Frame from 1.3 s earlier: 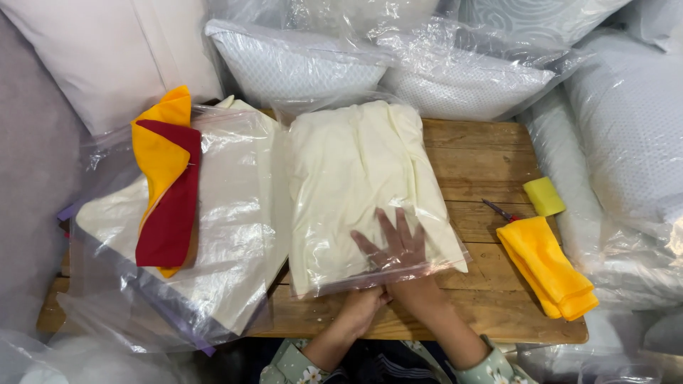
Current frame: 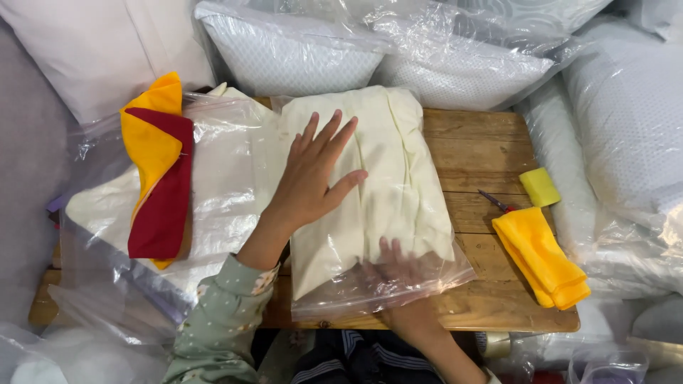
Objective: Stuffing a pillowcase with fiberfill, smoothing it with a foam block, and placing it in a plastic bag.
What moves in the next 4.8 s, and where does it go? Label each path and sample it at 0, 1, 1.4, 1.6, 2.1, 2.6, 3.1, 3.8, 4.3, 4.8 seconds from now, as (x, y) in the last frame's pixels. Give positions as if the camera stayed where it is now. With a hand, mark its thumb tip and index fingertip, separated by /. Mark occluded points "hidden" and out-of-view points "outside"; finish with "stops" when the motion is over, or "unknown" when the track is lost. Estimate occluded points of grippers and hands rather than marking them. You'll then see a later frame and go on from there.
cream pillow in clear plastic bag: (365, 197) (358, 201) (360, 197) (359, 197) (358, 195) (364, 193) (363, 191) (361, 200) (429, 140) (404, 210)
left hand: (364, 179)/(355, 129) (357, 170)/(349, 135) (360, 167)/(351, 135) (359, 165)/(349, 133) (357, 167)/(350, 139) (373, 218)/(362, 178) (371, 212)/(360, 175) (374, 223)/(357, 188) (313, 201)/(327, 172) (351, 170)/(335, 139)
right hand: (369, 291)/(362, 267) (364, 169)/(360, 145) (367, 165)/(360, 144) (365, 165)/(359, 144) (364, 166)/(361, 144) (379, 215)/(382, 184) (378, 212)/(380, 180) (423, 232)/(435, 221) (428, 210)/(407, 185) (380, 302)/(364, 265)

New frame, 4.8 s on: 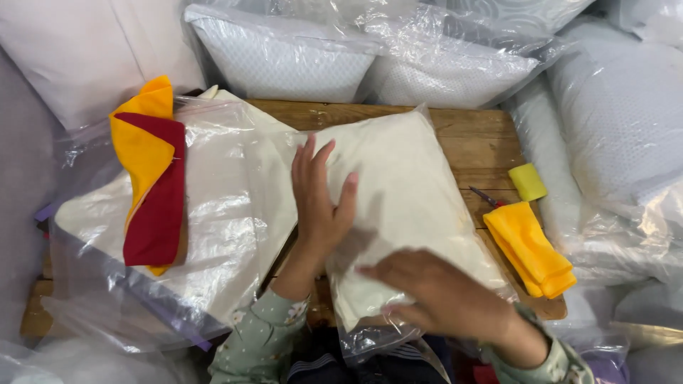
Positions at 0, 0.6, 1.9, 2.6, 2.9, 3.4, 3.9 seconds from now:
cream pillow in clear plastic bag: (400, 213) (386, 215) (382, 210) (383, 213) (384, 215) (386, 213) (384, 209)
left hand: (348, 175)/(332, 144) (373, 175)/(365, 140) (361, 155)/(338, 135) (379, 169)/(347, 136) (409, 217)/(396, 183) (403, 228)/(399, 189) (382, 304)/(388, 265)
right hand: (380, 303)/(362, 268) (375, 170)/(371, 150) (388, 158)/(390, 137) (385, 155)/(389, 135) (386, 162)/(391, 139) (409, 227)/(414, 199) (417, 226)/(420, 197)

